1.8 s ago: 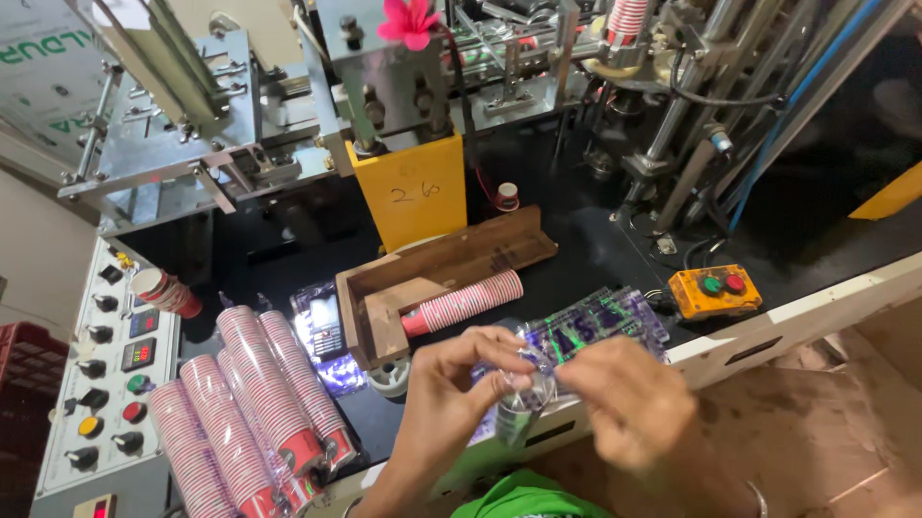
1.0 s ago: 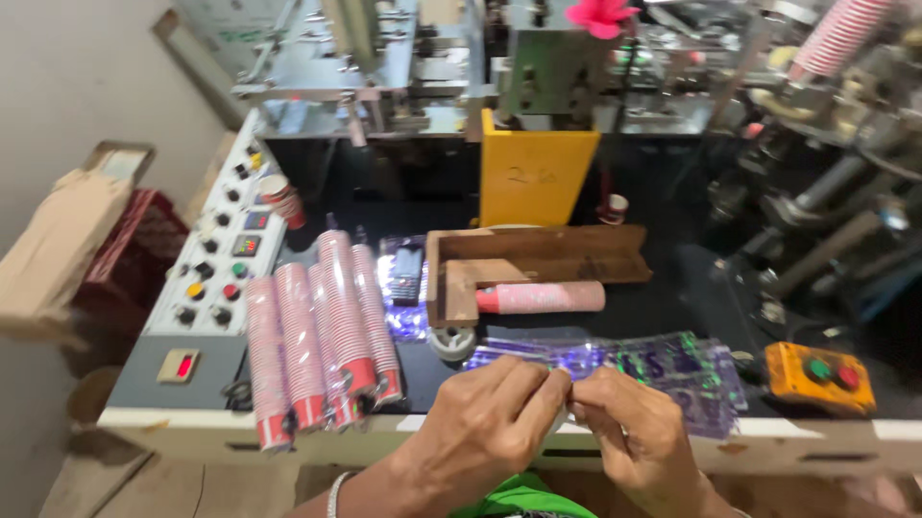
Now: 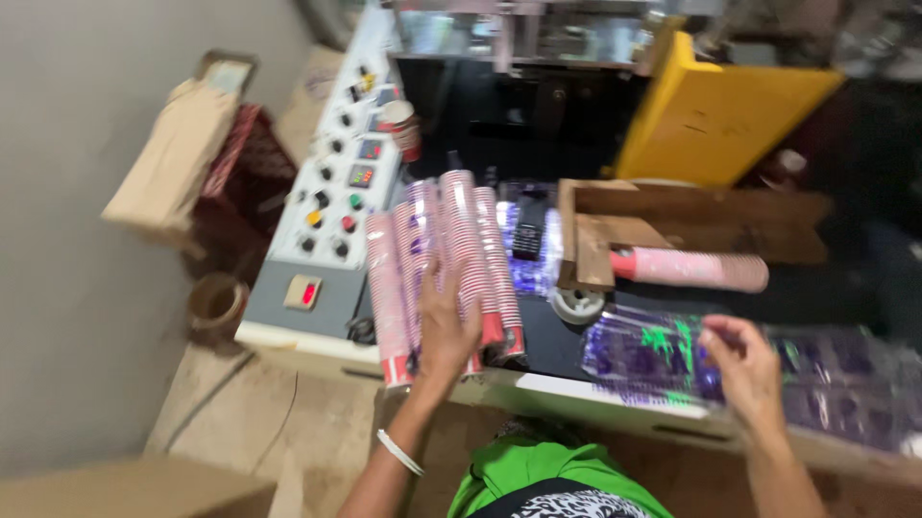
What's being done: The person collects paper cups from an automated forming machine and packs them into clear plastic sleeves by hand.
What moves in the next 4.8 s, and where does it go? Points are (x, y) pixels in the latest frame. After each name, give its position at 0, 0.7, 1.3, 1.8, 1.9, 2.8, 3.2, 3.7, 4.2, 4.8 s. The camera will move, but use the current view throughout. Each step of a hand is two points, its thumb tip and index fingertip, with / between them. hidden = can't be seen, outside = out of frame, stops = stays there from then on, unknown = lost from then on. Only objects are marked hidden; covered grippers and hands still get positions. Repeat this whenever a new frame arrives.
stack of red paper cups in a purple-printed sleeve: (426, 273) (479, 235) stops
stack of red paper cups: (689, 269) (713, 261) (646, 218) (638, 215) (638, 215) (638, 215) (638, 215) (638, 215) (657, 224) (656, 225)
stack of red paper cups: outside outside outside outside outside (703, 281) (654, 277) (670, 268) stops
left hand: (486, 299)/(464, 258) (651, 270)/(671, 228) (662, 247)/(661, 217) (683, 235)/(691, 210) (689, 231)/(698, 206) (642, 295)/(682, 256) (684, 294)/(713, 265) (706, 289)/(727, 241) (726, 235)/(775, 211) (717, 240)/(768, 220)
right hand: (702, 335)/(706, 319) (781, 276)/(782, 266) (891, 154)/outside outside outside (757, 286)/(791, 250) (737, 301)/(757, 262) (739, 240)/(790, 204) (768, 237)/(774, 232) (756, 238)/(760, 244)

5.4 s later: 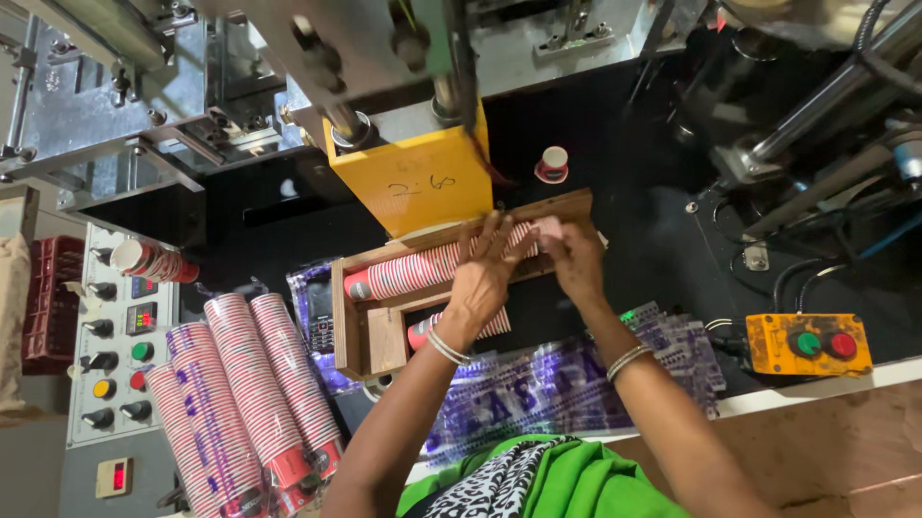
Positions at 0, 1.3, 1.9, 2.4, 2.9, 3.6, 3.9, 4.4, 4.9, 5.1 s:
clear plastic sleeve with purple print: hidden (566, 380) (566, 380) (566, 380) (620, 381) (595, 393) (584, 398) (553, 387) (552, 396) (560, 400)
left hand: (503, 264)/(530, 228) outside (490, 389)/(494, 376) (505, 415)/(536, 375) (591, 387)/(590, 348) (592, 357)/(589, 354) (590, 355)/(575, 355) (547, 350)/(548, 346) (550, 362)/(533, 376) (555, 376)/(541, 378)
right hand: (546, 238)/(555, 239) (610, 374)/(626, 355) (553, 293)/(565, 267) (635, 346)/(660, 314) (651, 398)/(649, 396) (612, 361)/(628, 366) (596, 356)/(606, 356) (569, 367)/(575, 359) (571, 372)/(567, 368) (579, 365)/(578, 348)

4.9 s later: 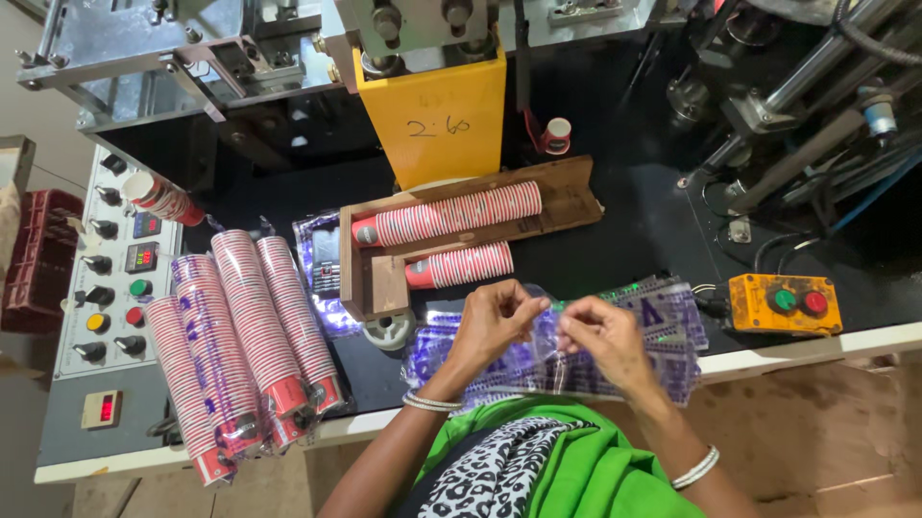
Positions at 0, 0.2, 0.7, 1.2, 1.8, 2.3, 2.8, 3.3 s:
stack of red paper cups: (447, 214) (447, 214) (447, 214) (447, 214) (447, 214) (447, 214) (447, 214) (533, 325)
clear plastic sleeve with purple print: (545, 342) (553, 343) (542, 341) (530, 332) (508, 323) (509, 330) (472, 302) (467, 318)
left hand: (546, 303)/(529, 318) (550, 317)/(536, 321) (540, 296)/(535, 286) (514, 288)/(518, 285) (493, 280)/(492, 279) (497, 282)/(490, 279) (404, 249)/(401, 252) (468, 237)/(458, 228)
right hand: (564, 320)/(560, 317) (573, 308)/(573, 291) (550, 302)/(551, 282) (537, 281)/(535, 269) (509, 271)/(509, 261) (507, 281)/(502, 270) (523, 245)/(523, 225) (537, 273)/(503, 268)

